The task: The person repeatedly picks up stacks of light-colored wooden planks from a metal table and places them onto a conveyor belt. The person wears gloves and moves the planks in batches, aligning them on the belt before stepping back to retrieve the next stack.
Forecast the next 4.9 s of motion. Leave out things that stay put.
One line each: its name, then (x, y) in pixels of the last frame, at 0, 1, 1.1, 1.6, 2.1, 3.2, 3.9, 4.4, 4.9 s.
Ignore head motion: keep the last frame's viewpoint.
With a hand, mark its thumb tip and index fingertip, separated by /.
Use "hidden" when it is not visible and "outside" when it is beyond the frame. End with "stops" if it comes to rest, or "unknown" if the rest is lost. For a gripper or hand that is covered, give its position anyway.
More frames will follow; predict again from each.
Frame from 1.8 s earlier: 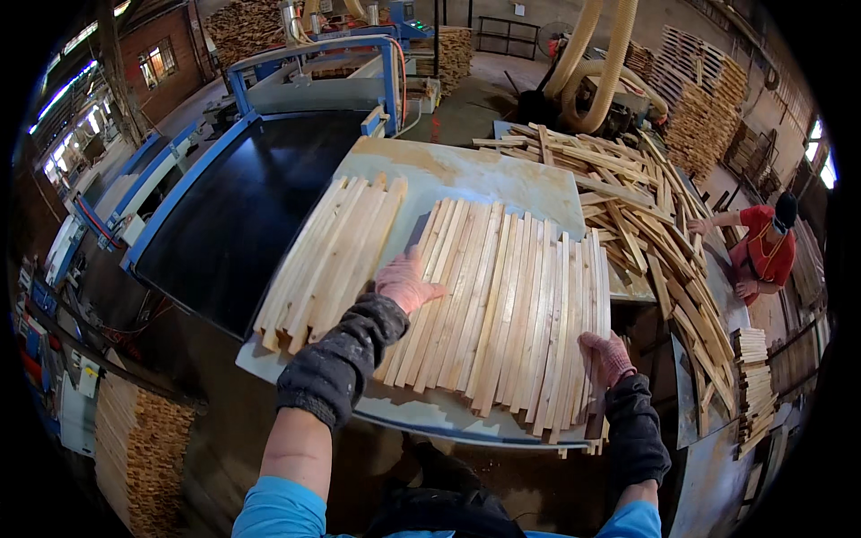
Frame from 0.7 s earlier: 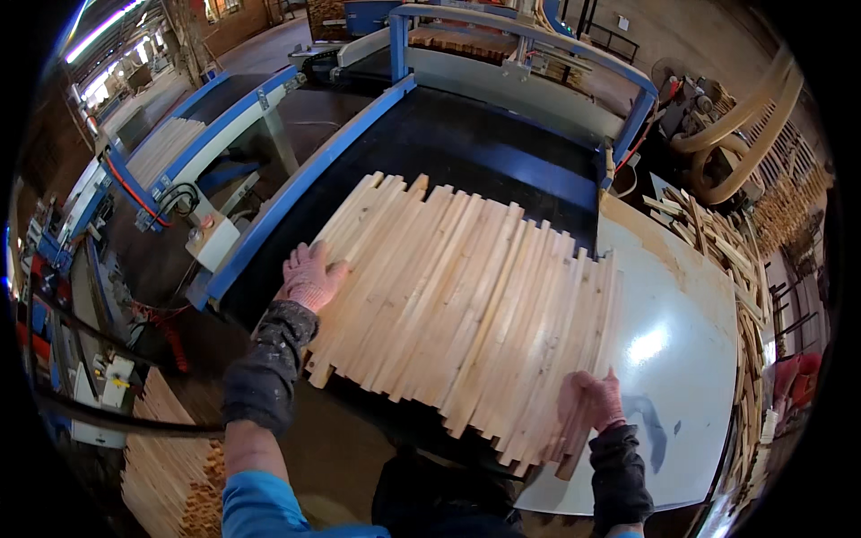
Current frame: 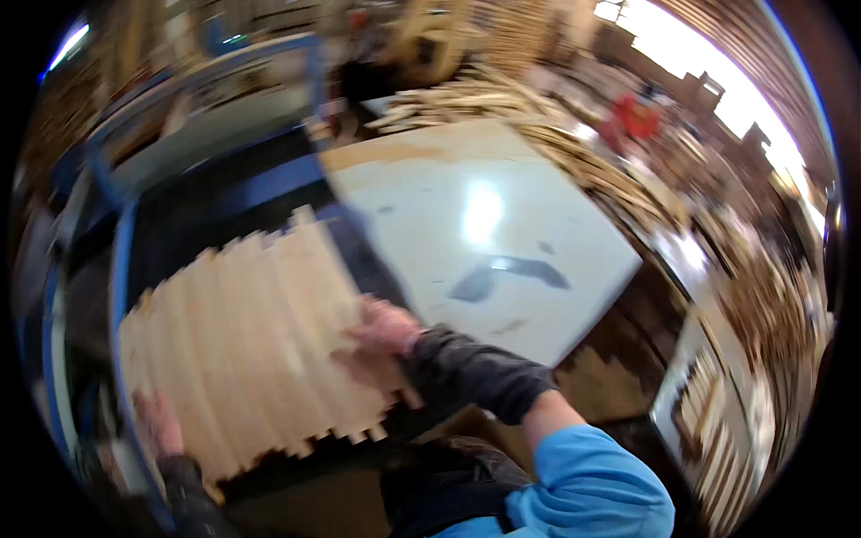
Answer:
left hand: (161, 399)/(143, 393) (483, 411)/(471, 416) (486, 412)/(474, 416) (558, 327)/(554, 325) (617, 299)/(611, 302) (659, 230)/(657, 214) (657, 227)/(654, 215) (656, 225)/(650, 214) (637, 211)/(628, 203)
right hand: (346, 334)/(361, 308) (609, 411)/(598, 410) (604, 414)/(595, 416) (605, 420)/(606, 423) (632, 360)/(630, 364) (661, 281)/(656, 290) (657, 246)/(662, 251) (653, 238)/(656, 244) (652, 241)/(654, 247)

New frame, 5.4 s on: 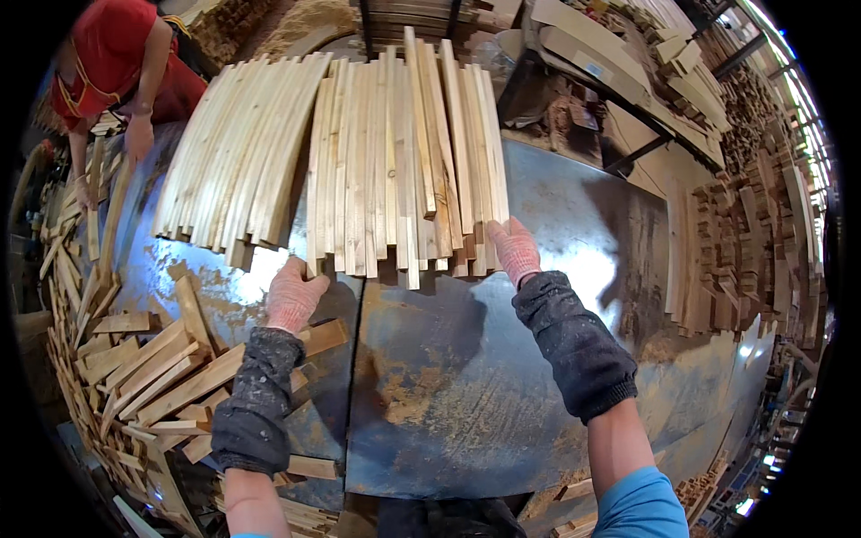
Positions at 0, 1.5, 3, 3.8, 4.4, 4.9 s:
batch of light wooden planks: (408, 164) (459, 436) stops
small bunch of pale wooden strips: hidden (491, 432) (504, 428) (490, 471) (482, 416) (559, 524)
orange-brown wooden strip: hidden (471, 428) (479, 446) (482, 497) (417, 485) (398, 476)
left hand: (320, 279)/(303, 266) (365, 493)/(357, 468) (456, 505)/(451, 484) (479, 529)/(487, 497) (422, 512)/(412, 478) (392, 496)/(392, 480)
right hand: (482, 226)/(507, 218) (494, 493)/(514, 474) (484, 495)/(486, 480) (467, 536)/(459, 526) (463, 474)/(494, 453) outside

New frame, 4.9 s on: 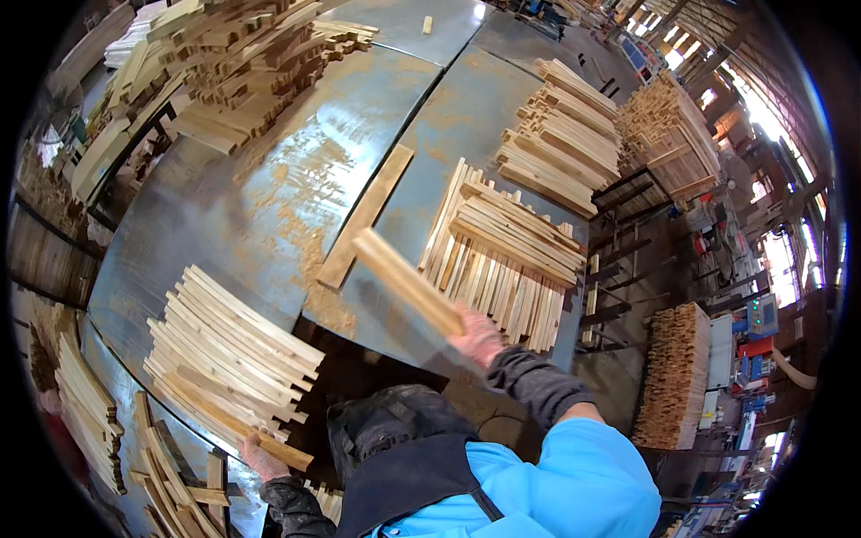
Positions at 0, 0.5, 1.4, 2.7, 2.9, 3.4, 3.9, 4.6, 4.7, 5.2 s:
batch of light wooden planks: (231, 356) (231, 356) (231, 356) (231, 356) (231, 356) (228, 361) (227, 359) (222, 428) (231, 466) outside
small bunch of pale wooden strips: (408, 282) (484, 255) hidden hidden hidden hidden hidden hidden hidden hidden
orange-brown wooden strip: (238, 421) (307, 509) outside outside outside hidden hidden hidden hidden hidden
left hand: (253, 436)/(249, 429) (321, 505)/(321, 499) outside (344, 530)/(339, 531) (290, 512)/(282, 508) (220, 419)/(210, 424) (224, 413)/(212, 415) (257, 485)/(239, 489) (278, 516)/(255, 522) outside
right hand: (451, 335)/(454, 309) (536, 285)/(533, 264) (422, 350)/(407, 325) (380, 419)/(369, 391) (339, 386)/(330, 362) (264, 299)/(270, 277) (251, 319)/(259, 301) (241, 355)/(239, 347) (234, 384)/(230, 378) outside

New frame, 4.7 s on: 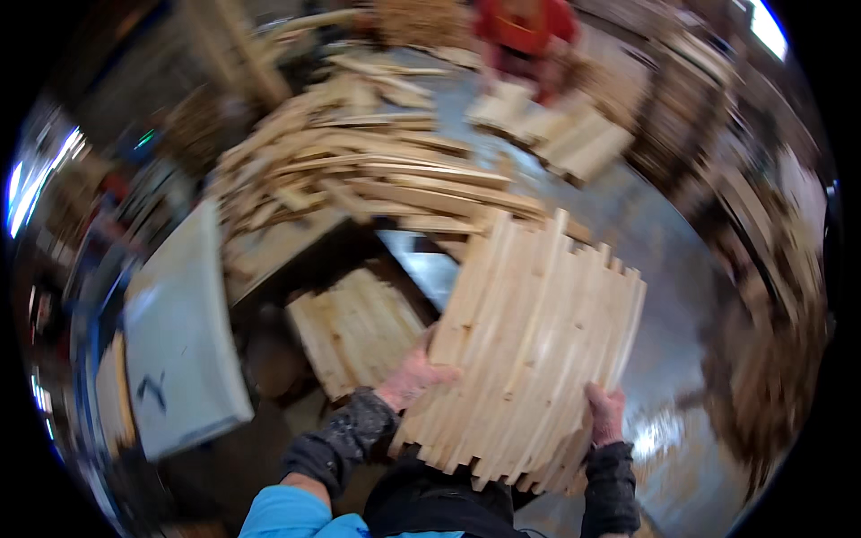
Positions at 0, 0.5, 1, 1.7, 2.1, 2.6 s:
batch of light wooden planks: (525, 350) (262, 382) (202, 380) (149, 347) (137, 353) (132, 355)
left hand: (462, 376)/(453, 326) (230, 415)/(227, 389) (176, 396)/(176, 386) (140, 361)/(133, 354) (128, 368)/(124, 357) (130, 374)/(128, 362)
right hand: (589, 390)/(591, 381) (322, 372)/(326, 348) (234, 360)/(235, 346) (162, 332)/(167, 330) (142, 337)/(154, 333) (131, 343)/(130, 323)

